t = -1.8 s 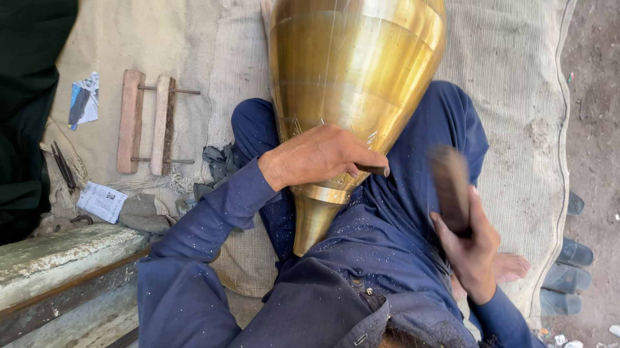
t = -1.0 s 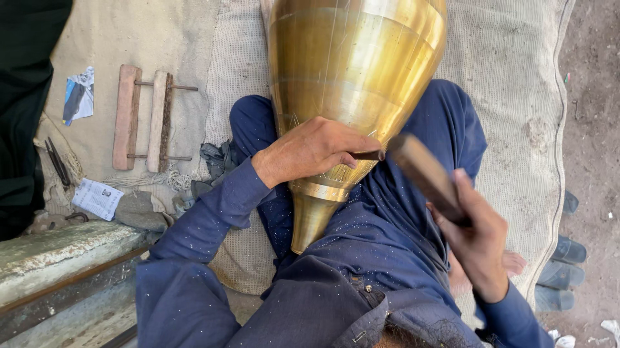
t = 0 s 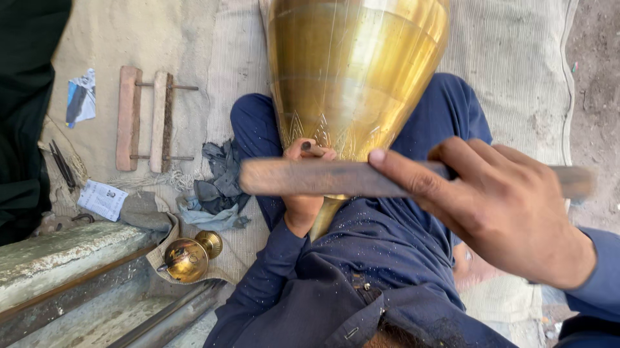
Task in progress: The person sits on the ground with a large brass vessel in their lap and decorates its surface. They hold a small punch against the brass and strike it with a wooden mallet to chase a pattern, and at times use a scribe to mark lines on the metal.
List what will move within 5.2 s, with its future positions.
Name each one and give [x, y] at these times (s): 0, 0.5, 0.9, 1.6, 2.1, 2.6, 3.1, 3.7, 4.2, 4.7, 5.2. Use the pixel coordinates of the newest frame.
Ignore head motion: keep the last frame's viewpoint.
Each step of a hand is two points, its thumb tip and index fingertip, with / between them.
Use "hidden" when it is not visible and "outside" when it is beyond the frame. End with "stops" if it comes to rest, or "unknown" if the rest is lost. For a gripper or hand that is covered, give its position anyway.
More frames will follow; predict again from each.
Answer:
wooden mallet stick: [417, 180] [440, 178] [469, 140] [446, 170] [446, 180] [452, 187] [446, 175] [451, 161] [442, 159] [438, 165] [443, 174]
small metal punch: [308, 149] [322, 143] [333, 138] [357, 136] [355, 137] [356, 150] [350, 147] [333, 149] [337, 147] [334, 150] [330, 155]
left hand: [333, 161]/[311, 142] [325, 157]/[309, 146] [344, 149]/[339, 123] [354, 150]/[365, 119] [353, 150]/[365, 125] [350, 157]/[373, 134] [352, 160]/[364, 128] [342, 160]/[336, 135] [345, 158]/[340, 132] [344, 160]/[337, 136] [346, 163]/[339, 139]
right hand: [427, 202]/[385, 163] [434, 186]/[382, 160] [460, 159]/[448, 110] [438, 193]/[457, 142] [434, 206]/[463, 160] [428, 200]/[462, 159] [442, 194]/[456, 143] [447, 185]/[462, 124] [435, 185]/[435, 127] [424, 202]/[427, 138] [427, 195]/[429, 137]

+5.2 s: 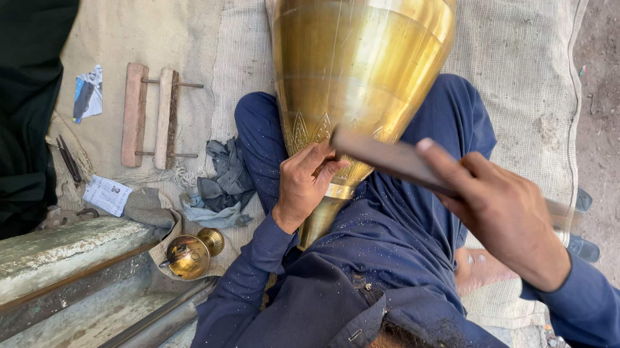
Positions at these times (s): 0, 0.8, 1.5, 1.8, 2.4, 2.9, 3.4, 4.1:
small metal punch: [333, 155] [337, 157] [337, 161] [341, 163] [338, 146] [350, 144] [363, 154] [364, 156]
left hand: [349, 163]/[342, 139] [346, 167]/[339, 145] [346, 167]/[340, 151] [345, 171]/[340, 153] [351, 155]/[344, 130] [358, 159]/[354, 126] [355, 162]/[374, 136] [349, 161]/[376, 137]
right hand: [429, 196]/[433, 138] [436, 198]/[438, 138] [435, 204]/[440, 143] [439, 204]/[450, 151] [438, 188]/[448, 134] [438, 190]/[465, 127] [438, 203]/[458, 157] [435, 209]/[463, 173]

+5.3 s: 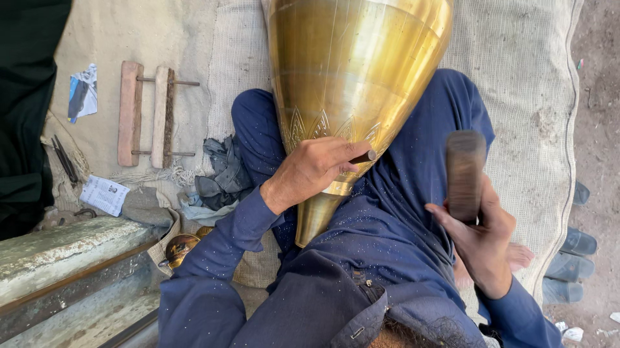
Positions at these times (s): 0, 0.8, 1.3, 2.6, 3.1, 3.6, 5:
wooden mallet stick: [465, 186] [442, 190] [441, 179] [450, 172] [466, 176] [459, 166] [451, 177]
small metal punch: [360, 158] [359, 162] [345, 148] [338, 145] [340, 139] [352, 140] [356, 150]
left hand: [344, 161]/[371, 141] [352, 172]/[367, 148] [349, 160]/[353, 137] [353, 154]/[349, 120] [348, 149]/[344, 123] [357, 154]/[358, 120] [352, 159]/[366, 136]
right hand: [430, 208]/[459, 165] [430, 209]/[454, 170] [429, 202]/[452, 158] [436, 196]/[447, 134] [441, 197]/[456, 138] [438, 191]/[469, 141] [440, 208]/[466, 153]

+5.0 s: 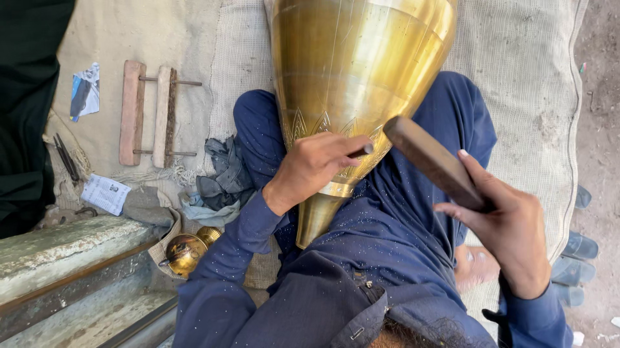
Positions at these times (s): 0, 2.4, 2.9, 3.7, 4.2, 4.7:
wooden mallet stick: [453, 179] [479, 162] stops
small metal punch: [358, 152] [321, 157] [320, 158] [316, 159] [318, 158] [275, 135]
left hand: [354, 160]/[368, 138] [338, 164]/[320, 142] [336, 163]/[319, 143] [330, 161]/[319, 145] [331, 165]/[316, 146] [289, 129]/[272, 113]

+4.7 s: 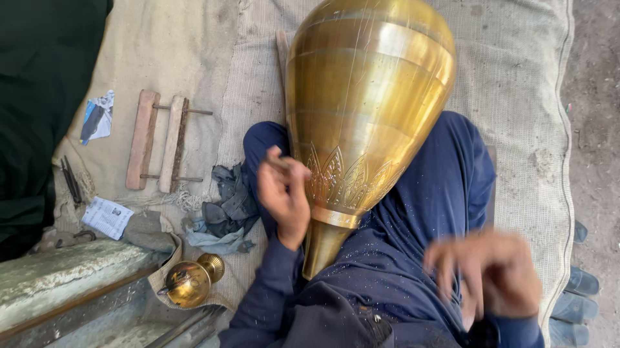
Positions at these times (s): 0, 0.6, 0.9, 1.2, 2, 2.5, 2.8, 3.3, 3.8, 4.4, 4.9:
wooden mallet stick: [492, 198] [492, 198] [492, 198] [492, 189] [491, 181] [486, 195] stops
small metal punch: [283, 165] [279, 91] [275, 100] [271, 109] [309, 95] [390, 180] [413, 155] [404, 150] [403, 150] [405, 151] [403, 155]
left hand: [296, 160]/[280, 144] [279, 73]/[290, 67] [277, 78]/[286, 89] [279, 97]/[278, 89] [320, 103]/[310, 80] [380, 195]/[378, 178] [355, 170]/[347, 158] [355, 179]/[349, 160] stops
right hand: [466, 262]/[430, 213] [394, 156]/[420, 103] [397, 156]/[420, 110] [469, 157]/[485, 134] [486, 187]/[499, 181] [427, 197]/[428, 167] [399, 153]/[391, 144] [390, 139]/[399, 139] stops

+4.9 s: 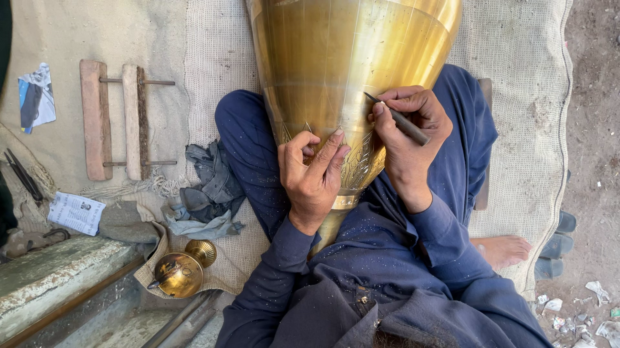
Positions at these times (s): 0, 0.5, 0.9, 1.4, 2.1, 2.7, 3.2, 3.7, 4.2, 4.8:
small metal punch: [398, 119] [397, 124] [396, 125] [390, 135] [385, 140] [389, 139] [392, 137] [377, 149] [335, 118] [283, 80]
left hand: [350, 151]/[342, 130] [351, 150]/[343, 131] [352, 150]/[343, 129] [352, 149]/[344, 128] [352, 148]/[343, 128] [352, 148]/[344, 129] [353, 149]/[345, 128] [349, 147]/[343, 128] [372, 177]/[365, 149] [304, 88]/[281, 64]
right hand: [382, 103]/[390, 104] [377, 109]/[386, 111] [381, 109]/[389, 111] [372, 120]/[379, 121] [365, 123]/[375, 127] [374, 120]/[382, 121] [373, 119]/[380, 120] [357, 136]/[368, 136] [400, 160]/[407, 175] [477, 140]/[493, 131]

